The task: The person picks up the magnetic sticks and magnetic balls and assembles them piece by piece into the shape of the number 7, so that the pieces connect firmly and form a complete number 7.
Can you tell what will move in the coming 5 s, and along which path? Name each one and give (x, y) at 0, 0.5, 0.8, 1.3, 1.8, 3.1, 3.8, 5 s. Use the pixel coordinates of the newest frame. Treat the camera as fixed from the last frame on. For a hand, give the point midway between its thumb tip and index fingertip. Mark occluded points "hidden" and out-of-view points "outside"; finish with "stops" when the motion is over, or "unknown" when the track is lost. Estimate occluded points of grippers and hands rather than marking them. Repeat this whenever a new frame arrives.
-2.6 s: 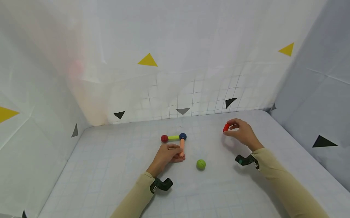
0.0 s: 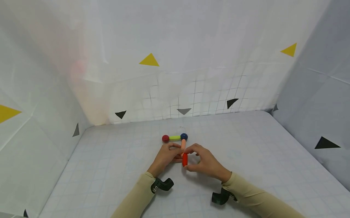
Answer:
right hand: (188, 160) (186, 163) (186, 164) (185, 165) (187, 159) (188, 160) (188, 163) (206, 170)

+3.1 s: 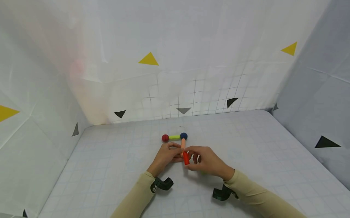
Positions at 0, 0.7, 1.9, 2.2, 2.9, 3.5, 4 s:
green magnetic ball: (203, 172) hidden (204, 168) (204, 165) (193, 167) (183, 175) (180, 175)
right hand: (188, 159) (187, 162) (206, 169) (205, 167) (194, 168) (185, 178) (182, 177)

